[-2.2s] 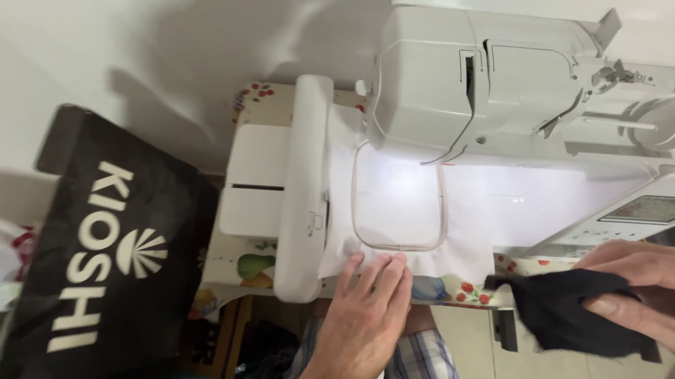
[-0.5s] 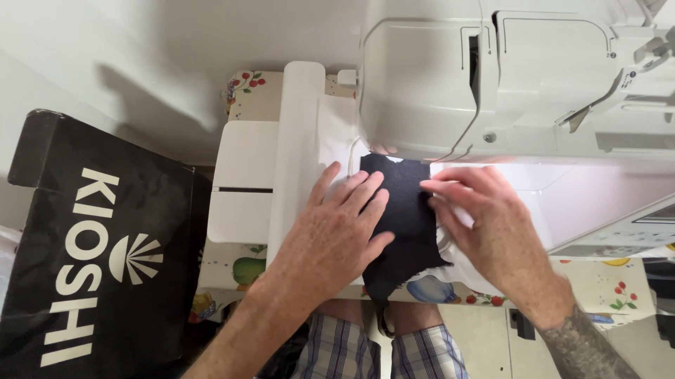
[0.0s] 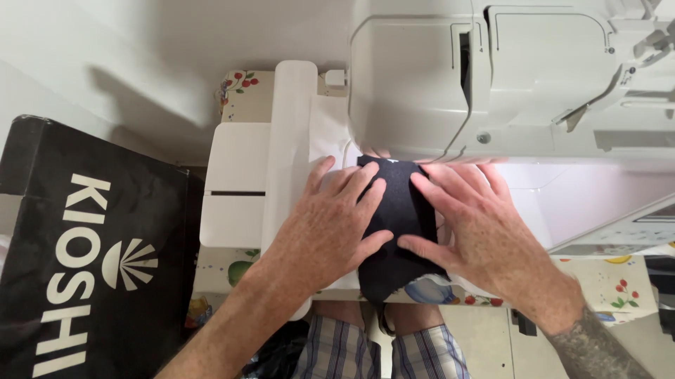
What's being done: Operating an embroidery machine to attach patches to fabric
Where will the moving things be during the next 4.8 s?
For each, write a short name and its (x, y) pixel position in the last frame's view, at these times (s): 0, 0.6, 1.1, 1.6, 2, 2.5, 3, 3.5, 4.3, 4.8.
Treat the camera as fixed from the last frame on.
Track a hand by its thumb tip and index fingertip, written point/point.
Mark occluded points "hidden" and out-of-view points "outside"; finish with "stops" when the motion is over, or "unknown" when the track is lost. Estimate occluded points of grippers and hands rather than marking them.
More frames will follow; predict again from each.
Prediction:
left hand: (388, 239)/(380, 181) (377, 248)/(377, 174) (374, 249)/(377, 174) (374, 241)/(374, 181) (373, 237)/(372, 177) (374, 236)/(372, 177) (377, 245)/(376, 169) (386, 231)/(382, 172) (381, 239)/(373, 175) (381, 237)/(372, 175)
right hand: (398, 247)/(410, 183) (404, 245)/(413, 179) (423, 241)/(424, 176) (424, 246)/(418, 182) (447, 162)/(455, 149) (444, 185)/(446, 163) (424, 249)/(422, 194) (419, 225)/(416, 176) (418, 238)/(415, 173) (432, 191)/(437, 181)

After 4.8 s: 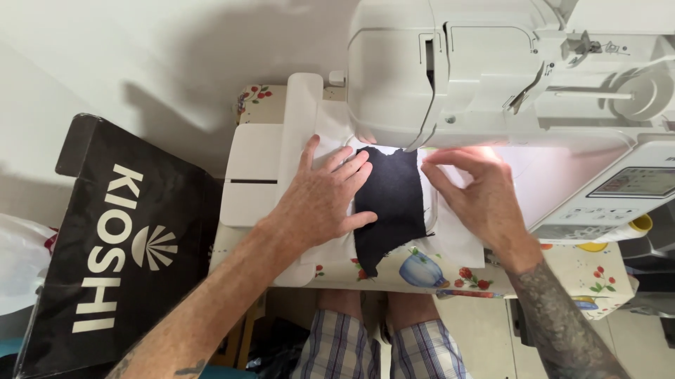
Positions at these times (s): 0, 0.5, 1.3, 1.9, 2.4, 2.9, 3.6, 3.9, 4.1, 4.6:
black fabric scrap: (390, 202) (391, 202) (375, 188) stops
left hand: (377, 216)/(369, 164) (378, 217)/(370, 166) (361, 203)/(361, 152) (359, 204)/(358, 153) (358, 211)/(353, 150) (359, 214)/(356, 149) (362, 208)/(359, 159) (357, 209)/(358, 158) stops
right hand: (419, 174)/(423, 166) (427, 151)/(444, 172) (420, 175)/(414, 160) (403, 172)/(417, 162) (395, 183)/(444, 182) (407, 169)/(409, 159) (401, 177)/(401, 176) (399, 179)/(397, 172) (400, 180)/(399, 170) (401, 205)/(397, 167)

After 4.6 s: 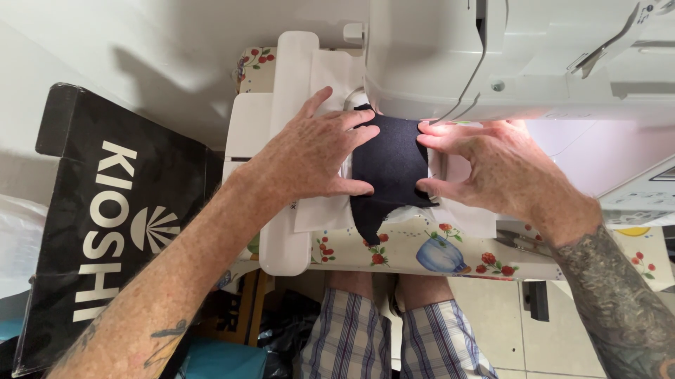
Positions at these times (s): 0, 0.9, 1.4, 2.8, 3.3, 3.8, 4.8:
black fabric scrap: (390, 167) (388, 166) (386, 167) (376, 155) (375, 153) (378, 150) (381, 143)
left hand: (369, 195)/(373, 130) (367, 195)/(373, 130) (363, 195)/(369, 130) (352, 186)/(363, 128) (351, 182)/(364, 124) (355, 177)/(371, 120) (371, 159)/(378, 122)
right hand: (422, 187)/(418, 142) (422, 193)/(418, 144) (420, 193)/(415, 146) (421, 168)/(409, 138) (421, 162)/(410, 131) (426, 155)/(415, 127) (422, 186)/(408, 157)

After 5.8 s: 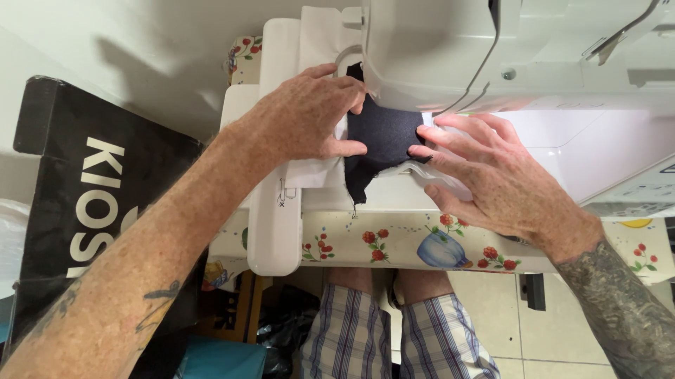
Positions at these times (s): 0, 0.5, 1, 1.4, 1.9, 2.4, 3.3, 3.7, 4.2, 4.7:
left hand: (363, 154)/(355, 111) (363, 151)/(348, 116) (362, 148)/(346, 113) (360, 144)/(346, 107) (363, 137)/(352, 96) (358, 137)/(400, 59) (366, 128)/(352, 89) (366, 123)/(353, 83) (373, 122)/(352, 85) (377, 122)/(337, 89)
right hand: (432, 187)/(412, 152) (429, 188)/(414, 152) (429, 188)/(411, 148) (426, 186)/(410, 141) (427, 176)/(415, 137) (424, 172)/(415, 144) (429, 157)/(415, 129) (434, 151)/(429, 137) (437, 150)/(478, 165) (443, 152)/(466, 150)

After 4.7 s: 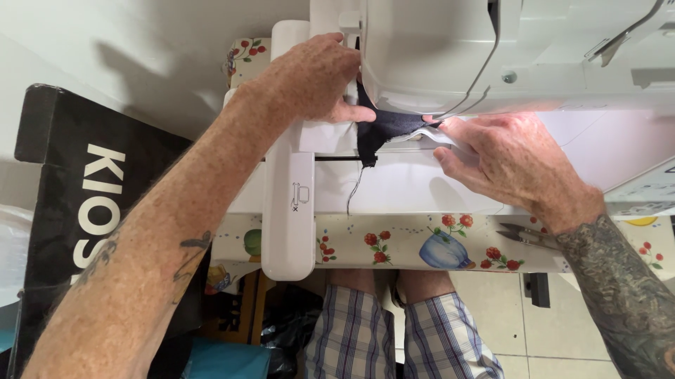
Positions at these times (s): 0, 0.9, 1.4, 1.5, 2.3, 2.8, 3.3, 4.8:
black fabric scrap: (389, 124) (391, 125) (389, 126) (390, 125) (393, 126) (399, 128) (399, 143) (411, 150)
left hand: (375, 122)/(333, 90) (379, 116)/(383, 80) (381, 113)/(384, 78) (376, 111)/(391, 80) (372, 137)/(368, 110) (375, 152)/(371, 115) (381, 155)/(350, 137) (386, 161)/(342, 151)
right hand: (441, 152)/(464, 149) (450, 149)/(471, 152) (449, 146)/(460, 147) (449, 146)/(463, 146) (455, 145)/(469, 147) (467, 154)/(475, 122) (469, 160)/(530, 172) (531, 167)/(475, 148)

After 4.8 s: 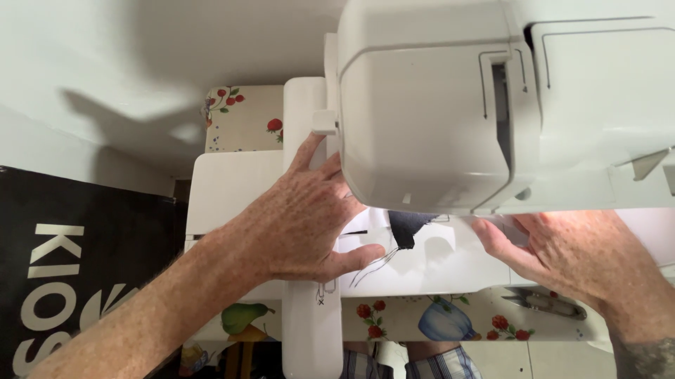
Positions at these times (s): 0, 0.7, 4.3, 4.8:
black fabric scrap: (409, 223) (423, 217) (436, 215) (436, 215)
left hand: (382, 253)/(330, 235) (390, 263)/(373, 216) (376, 211)/(358, 166) (379, 219)/(370, 160)
right hand: (542, 233)/(479, 214) (493, 219)/(485, 220) (591, 163)/(590, 155) unknown

